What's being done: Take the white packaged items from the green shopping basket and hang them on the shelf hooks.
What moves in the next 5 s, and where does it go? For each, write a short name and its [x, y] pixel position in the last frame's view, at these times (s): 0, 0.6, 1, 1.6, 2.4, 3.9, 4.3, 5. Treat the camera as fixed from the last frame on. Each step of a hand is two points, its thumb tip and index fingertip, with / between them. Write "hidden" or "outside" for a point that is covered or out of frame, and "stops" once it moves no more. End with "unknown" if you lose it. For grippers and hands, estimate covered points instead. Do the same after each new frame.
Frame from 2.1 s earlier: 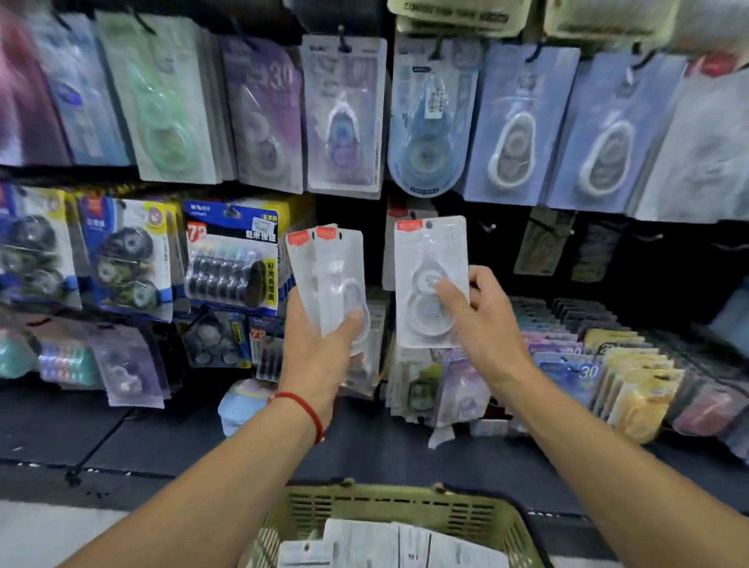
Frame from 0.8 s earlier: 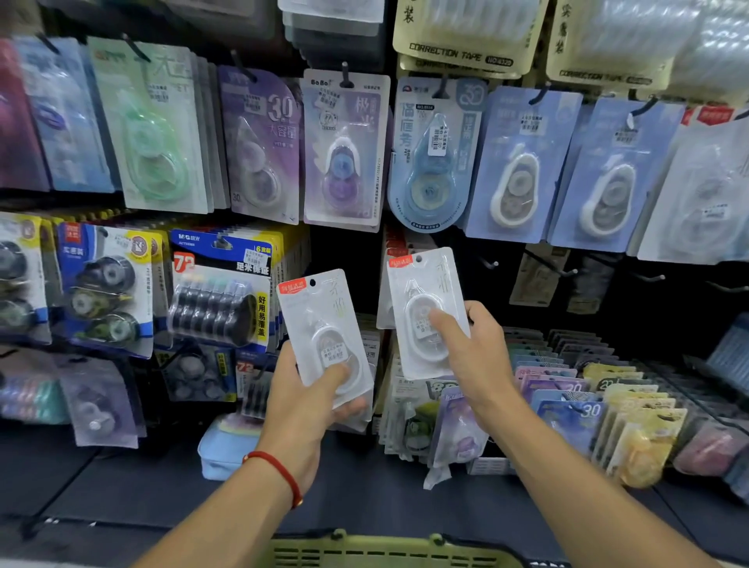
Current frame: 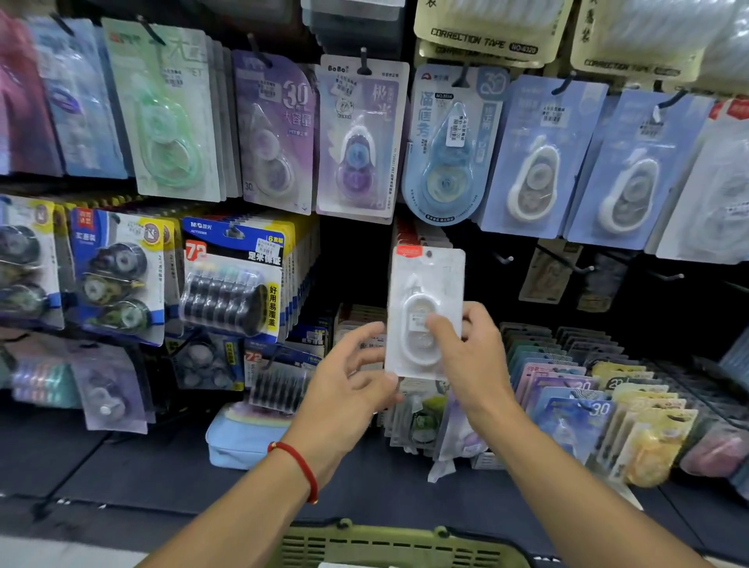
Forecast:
white correction tape pack: [425, 312] [428, 306] [417, 289] stops
white correction tape pack: hidden hidden hidden hidden hidden hidden outside [440, 421]
white correction tape pack: hidden hidden hidden hidden hidden outside outside [393, 384]
white correction tape pack: hidden hidden hidden hidden outside outside outside [359, 378]
left hand: [393, 376]/[384, 328] [383, 387]/[389, 331] [309, 364]/[326, 319] [270, 390]/[285, 327] outside outside outside [427, 437]/[403, 382]
right hand: [428, 313]/[436, 312] [433, 302]/[439, 300] [434, 318]/[462, 292] [418, 338]/[396, 293] outside outside outside [463, 343]/[473, 346]

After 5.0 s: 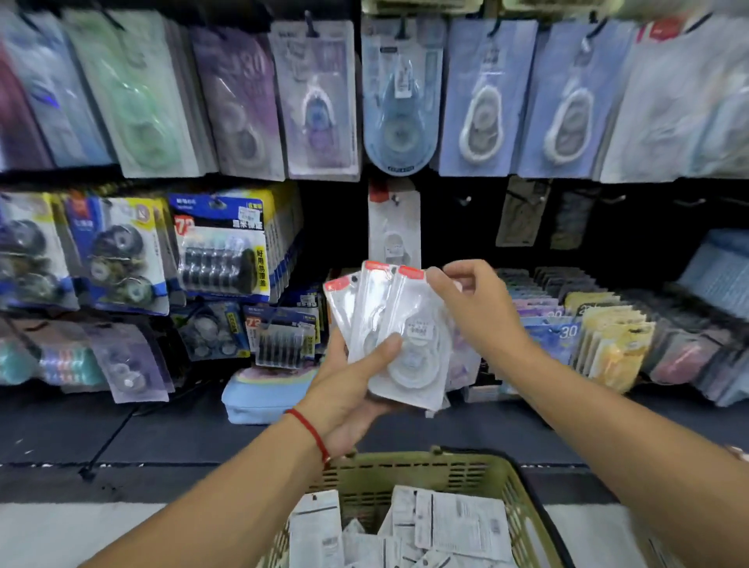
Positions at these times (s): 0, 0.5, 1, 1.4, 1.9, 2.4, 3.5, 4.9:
white correction tape pack: [415, 337] [407, 251] [396, 230] hidden hidden hidden hidden hidden
white correction tape pack: [371, 309] [336, 261] [342, 266] [398, 248] [402, 244] [397, 231] hidden hidden
white correction tape pack: [342, 307] [299, 266] [304, 267] [343, 285] [334, 282] [351, 286] [403, 240] [364, 248]
green shopping basket: [410, 518] [410, 518] [410, 518] [410, 518] [410, 518] [410, 518] [410, 518] [550, 563]
left hand: [401, 345]/[382, 310] [338, 266]/[319, 250] [339, 268]/[315, 251] [349, 285]/[336, 265] [329, 282]/[316, 262] [344, 292]/[336, 269] [354, 338]/[359, 301] [392, 534]/[378, 515]
right hand: [428, 268]/[440, 272] [416, 248]/[415, 241] [402, 260]/[410, 257] [406, 248]/[408, 240] [407, 254]/[435, 236] [397, 281]/[393, 254] [406, 302]/[384, 253] outside/[447, 549]

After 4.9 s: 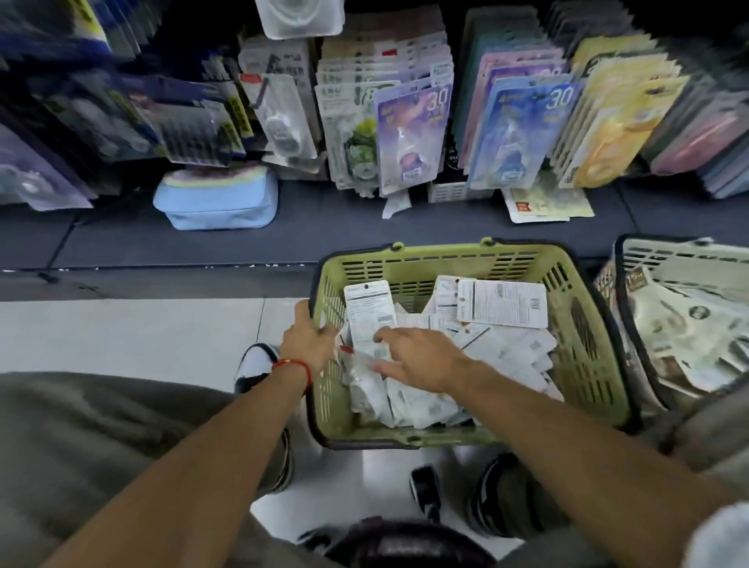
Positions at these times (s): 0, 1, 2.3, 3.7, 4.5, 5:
white correction tape pack: hidden hidden [408, 328] outside outside outside
white correction tape pack: hidden hidden [371, 304] outside outside outside
white correction tape pack: hidden [325, 318] [355, 298] outside outside outside
green shopping basket: [468, 344] [425, 241] stops
left hand: [327, 326]/[317, 312] [330, 318]/[322, 298] [412, 337]/[383, 299] outside outside outside
right hand: [375, 358]/[380, 335] [399, 339]/[402, 339] [435, 302]/[427, 315] outside outside outside

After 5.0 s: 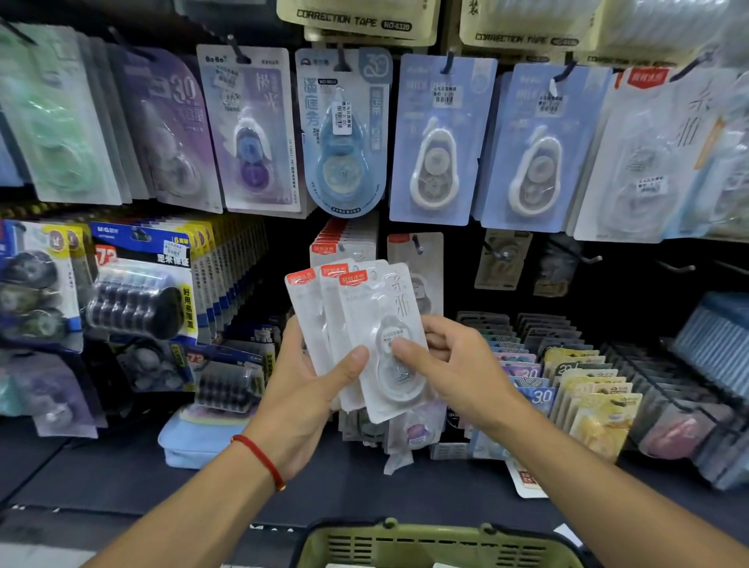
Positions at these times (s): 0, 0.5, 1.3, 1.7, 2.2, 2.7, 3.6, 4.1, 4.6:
white correction tape pack: [387, 341] [431, 305] hidden hidden hidden hidden hidden hidden hidden
white correction tape pack: [335, 322] [333, 322] [415, 314] [425, 305] [422, 273] hidden hidden hidden hidden
white correction tape pack: [308, 319] [278, 309] [327, 327] [330, 325] [380, 330] [418, 304] [413, 256] [416, 270] [406, 259]
left hand: [369, 353]/[340, 302] [343, 340]/[302, 294] [353, 355]/[327, 311] [343, 362]/[316, 321] [375, 378]/[352, 309] [394, 381]/[378, 319] [351, 377]/[355, 313] [342, 376]/[354, 314] [335, 395]/[357, 337]
right hand: [395, 342]/[394, 325] [442, 293]/[437, 296] [426, 307]/[429, 312] [433, 292]/[437, 298] [388, 333]/[394, 331] [433, 292]/[431, 290] [409, 325]/[396, 282] [404, 315]/[403, 267] [421, 319]/[416, 296]

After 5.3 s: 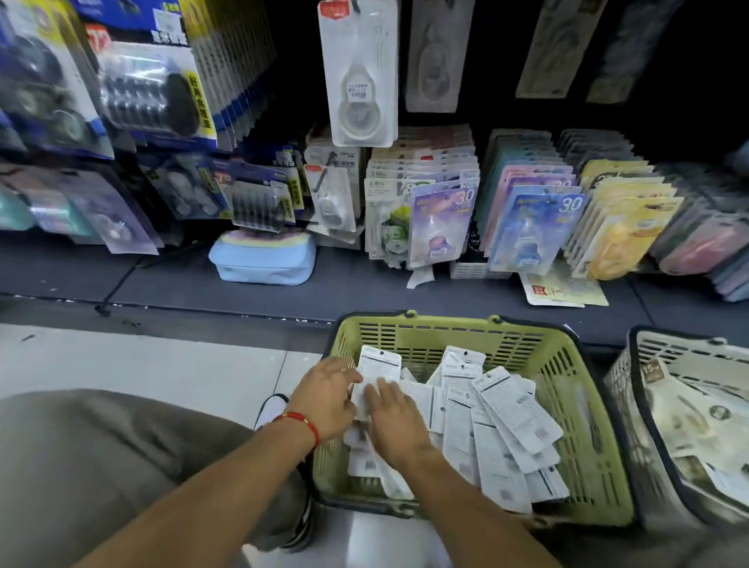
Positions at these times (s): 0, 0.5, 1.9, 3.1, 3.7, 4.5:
white correction tape pack: hidden hidden [494, 376] [448, 50] hidden hidden
white correction tape pack: hidden hidden [417, 384] [369, 97] [455, 83] hidden
white correction tape pack: hidden [395, 349] [384, 358] [309, 71] [350, 93] [459, 81]
left hand: [349, 398]/[361, 374] [406, 353]/[399, 345] [422, 370]/[410, 354] [378, 83]/[333, 61] [370, 104]/[344, 69] [398, 123]/[383, 62]
right hand: [368, 421]/[371, 376] [457, 370]/[443, 378] [523, 376]/[511, 386] [451, 84]/[479, 63] [461, 73]/[465, 76] [461, 63]/[466, 74]

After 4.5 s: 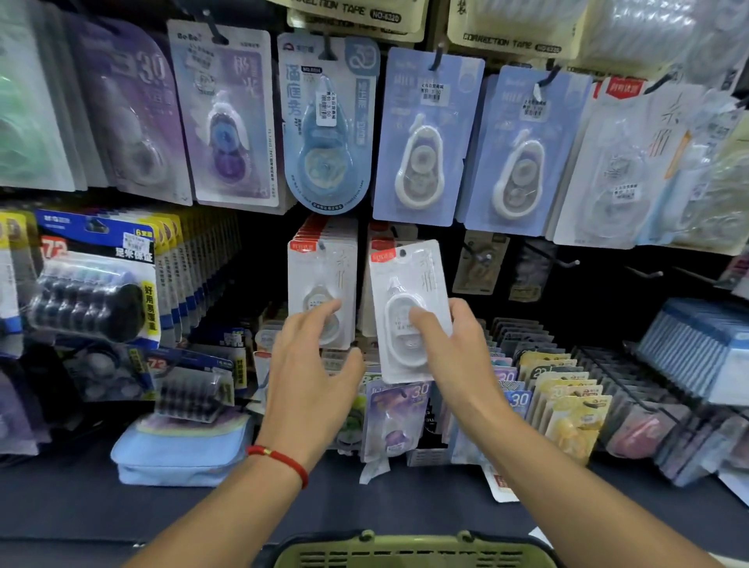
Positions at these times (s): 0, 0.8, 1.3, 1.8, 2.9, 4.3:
white correction tape pack: [411, 310] [394, 266] [387, 275] stops
left hand: [356, 348]/[343, 296] [331, 374]/[350, 305] [323, 390]/[346, 343] outside outside outside
right hand: [414, 306]/[417, 307] [387, 323]/[380, 281] [402, 330]/[391, 302] outside outside outside

